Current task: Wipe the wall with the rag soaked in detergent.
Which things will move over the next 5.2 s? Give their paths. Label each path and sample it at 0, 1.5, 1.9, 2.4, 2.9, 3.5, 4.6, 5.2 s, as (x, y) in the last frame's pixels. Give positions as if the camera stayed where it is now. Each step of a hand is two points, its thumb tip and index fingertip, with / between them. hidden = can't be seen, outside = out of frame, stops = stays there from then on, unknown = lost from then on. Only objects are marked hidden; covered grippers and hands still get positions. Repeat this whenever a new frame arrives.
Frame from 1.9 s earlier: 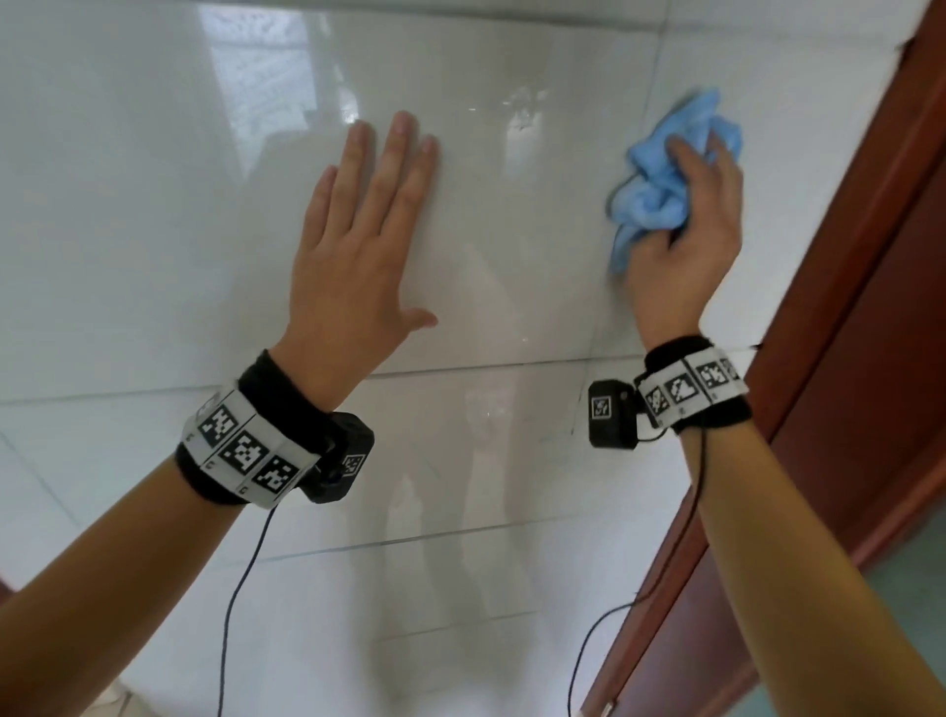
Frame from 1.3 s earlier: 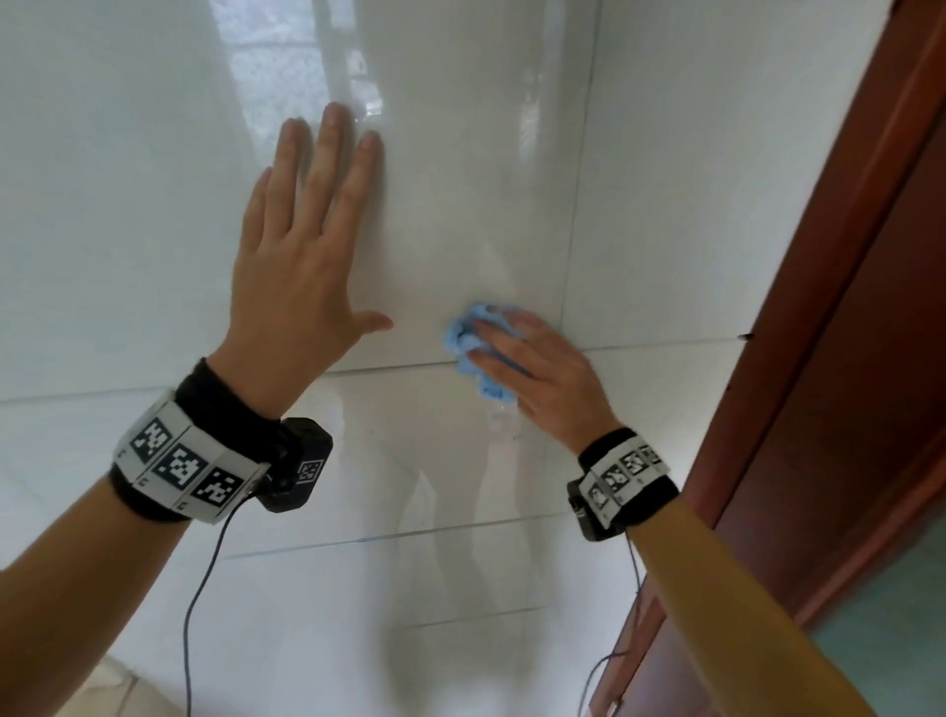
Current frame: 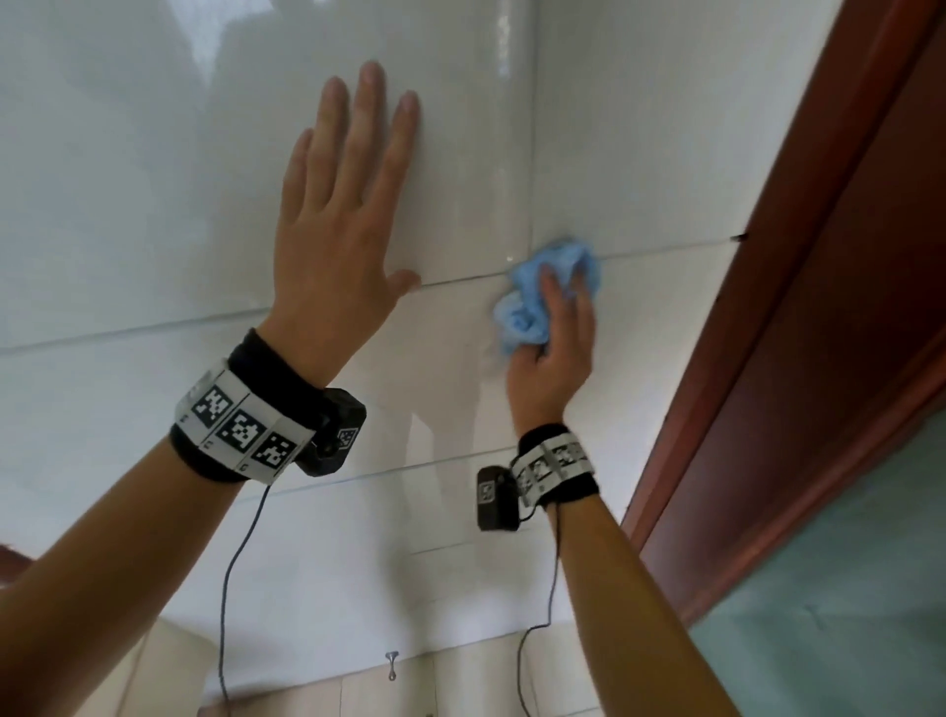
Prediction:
blue rag: (542, 293) (455, 372) (561, 374) (593, 405) (545, 408) (582, 400) (198, 403) (75, 353)
left hand: (419, 275)/(386, 101) (422, 269)/(381, 123) (424, 275)/(382, 139) (423, 272)/(386, 143) (422, 272)/(389, 153) (399, 269)/(349, 164) (24, 287)/outside outside
right hand: (538, 331)/(545, 276) (458, 389)/(448, 357) (541, 387)/(566, 366) (592, 418)/(612, 396) (546, 424)/(557, 398) (575, 423)/(598, 391) (196, 422)/(180, 400) (63, 369)/(49, 343)

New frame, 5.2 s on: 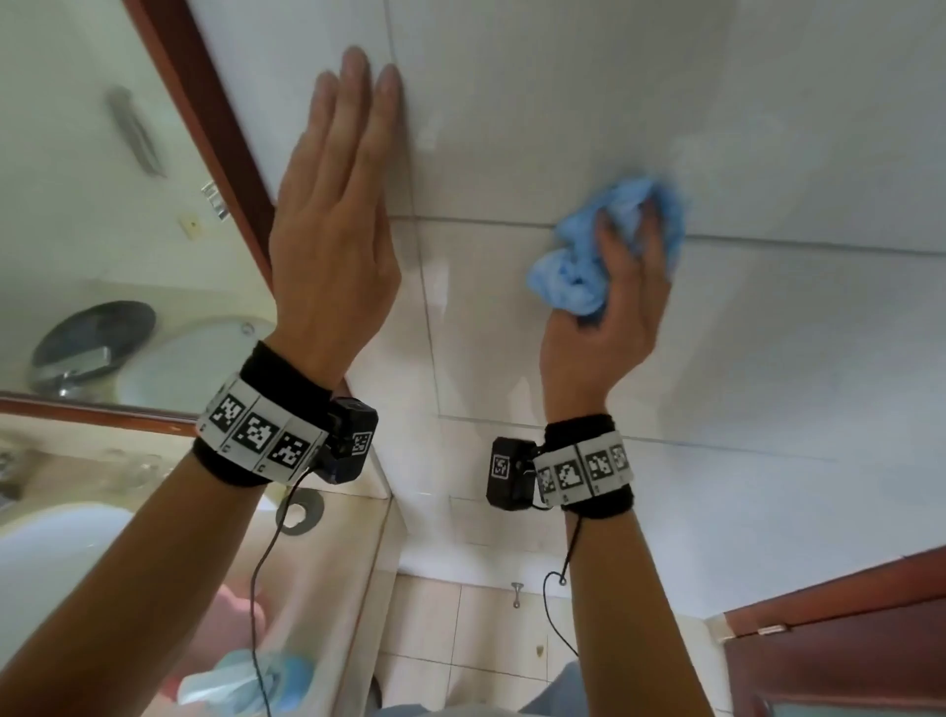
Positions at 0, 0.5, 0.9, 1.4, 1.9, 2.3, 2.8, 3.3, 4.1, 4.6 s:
blue rag: (609, 245) (568, 241) (440, 404) (570, 431) (779, 457) outside (750, 350) (638, 363) (945, 379) (798, 419)
left hand: (355, 182)/(365, 81) (341, 186)/(364, 84) (376, 220)/(379, 124) (572, 318)/(584, 243) (768, 325)/(805, 239) (801, 290)/(859, 198) (774, 256)/(848, 167) (726, 229)/(658, 120) (864, 259)/(809, 150) (910, 283)/(856, 192)
right hand: (577, 260)/(589, 228) (555, 257)/(554, 228) (441, 414)/(424, 406) (575, 437)/(563, 425) (775, 461)/(773, 441) outside (761, 356)/(764, 331) (653, 371)/(628, 353) (906, 391)/outside (795, 426)/(796, 406)

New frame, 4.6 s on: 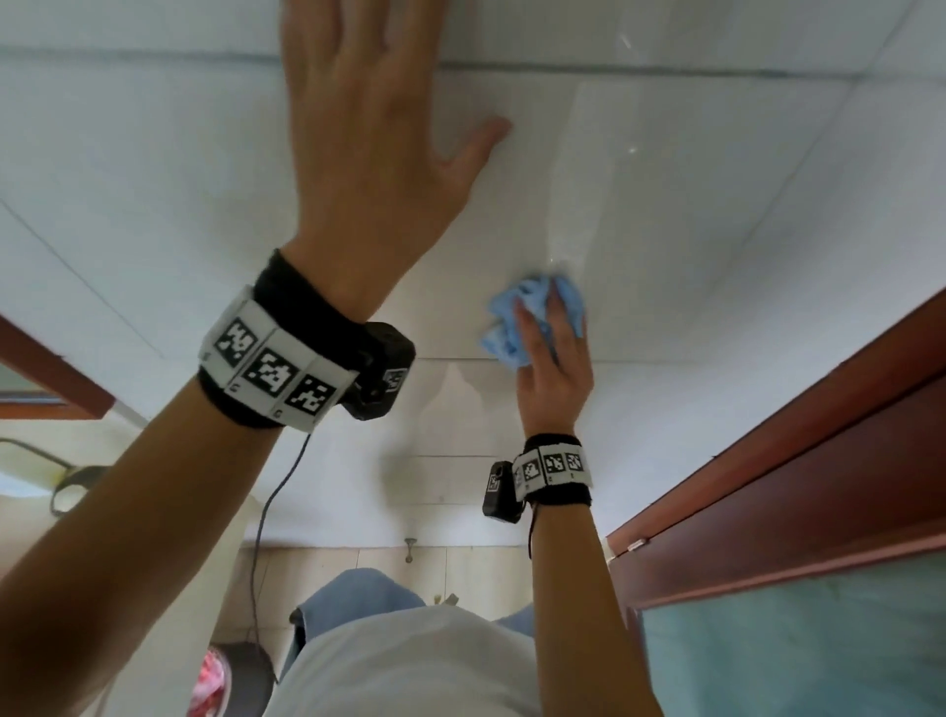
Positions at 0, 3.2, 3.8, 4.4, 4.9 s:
blue rag: (534, 318) (502, 382) (312, 388) (304, 332) (152, 200)
left hand: (497, 109)/outside (209, 162)/(199, 126) (63, 164)/(60, 129) outside outside
right hand: (537, 327)/(526, 303) (481, 385)/(523, 374) (297, 409)/(322, 365) (252, 363)/(304, 318) (134, 244)/(147, 173)

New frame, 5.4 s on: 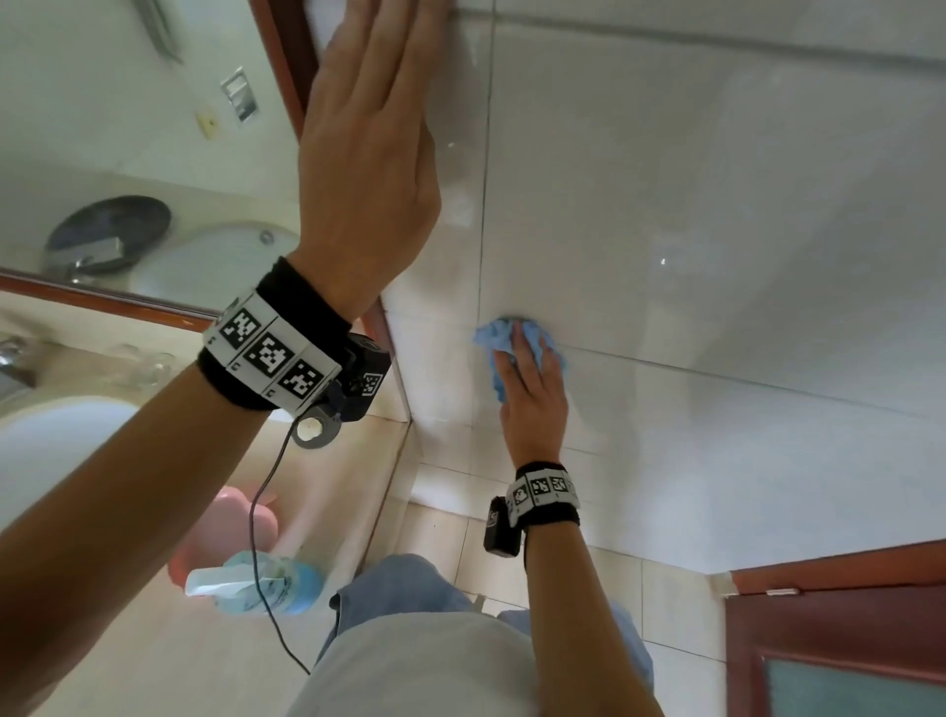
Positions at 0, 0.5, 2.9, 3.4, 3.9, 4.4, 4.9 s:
blue rag: (514, 352) outside hidden hidden hidden (588, 224) outside
left hand: (395, 105)/outside (683, 64)/outside unknown
right hand: (521, 378)/(503, 338) outside unknown

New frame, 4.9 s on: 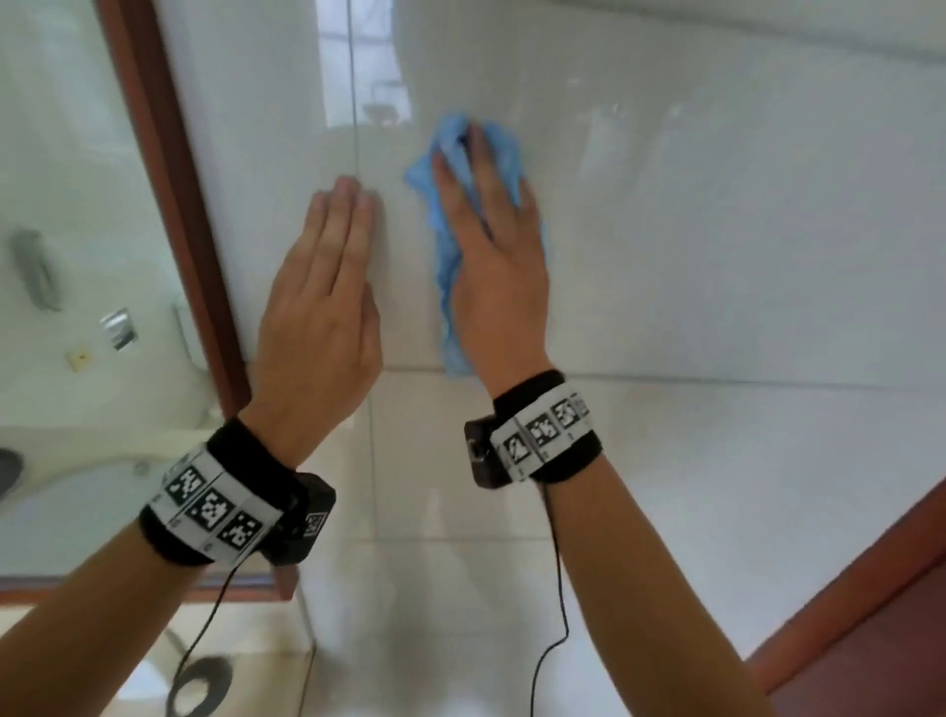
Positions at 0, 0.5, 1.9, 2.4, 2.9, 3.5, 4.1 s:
blue rag: (467, 207) (930, 121) (838, 81) (427, 27) outside outside (892, 105)
left hand: (353, 281)/(355, 197) (661, 232)/(684, 95) (543, 178)/(534, 44) (328, 195)/(285, 92) (384, 159)/(343, 26) (645, 144)/(650, 13) (709, 232)/(732, 131)
right hand: (482, 235)/(458, 159) (934, 117)/outside (803, 134)/(832, 20) (428, 14)/outside outside outside (887, 130)/(903, 33)

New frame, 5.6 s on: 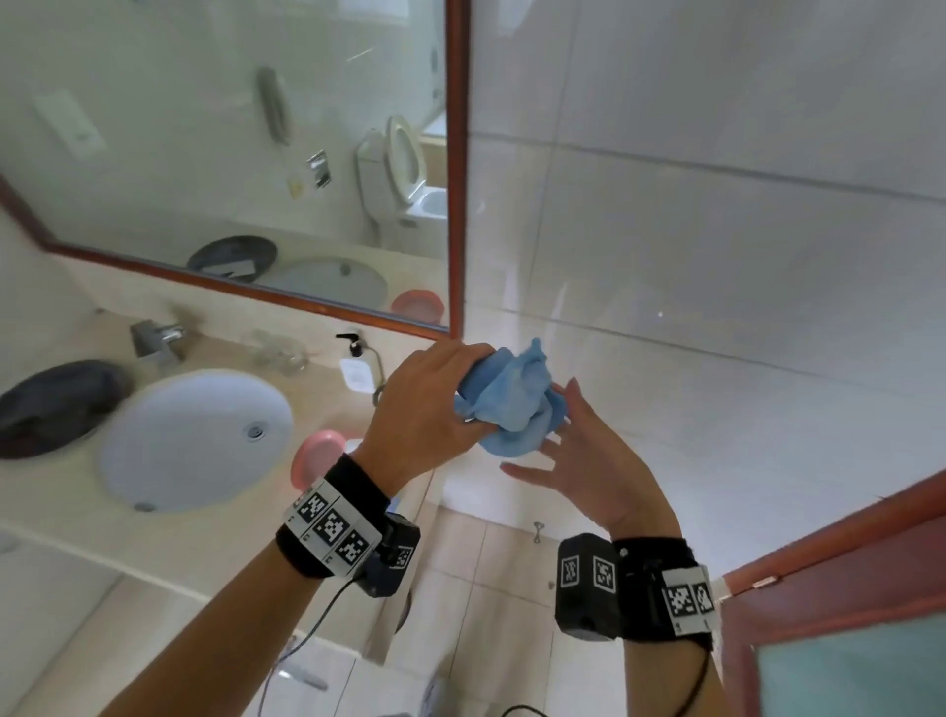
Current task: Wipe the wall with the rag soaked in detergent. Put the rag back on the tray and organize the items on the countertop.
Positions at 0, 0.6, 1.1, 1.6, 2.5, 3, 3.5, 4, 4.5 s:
blue rag: (513, 398) (414, 527) (156, 519) outside (4, 409) (25, 416) (8, 420) stops
left hand: (497, 417)/(485, 364) (350, 574)/(326, 498) (166, 550)/(147, 496) outside outside (17, 410)/(14, 409) (117, 400)/(132, 378) (258, 444)/(267, 431) (298, 439)/(300, 438)
right hand: (560, 381)/(520, 390) (406, 492)/(397, 503) (153, 501)/(142, 508) outside (23, 394)/(50, 383) (50, 416)/(68, 399) (158, 399)/(186, 395) (304, 481)/(338, 489) (327, 473)/(353, 487)

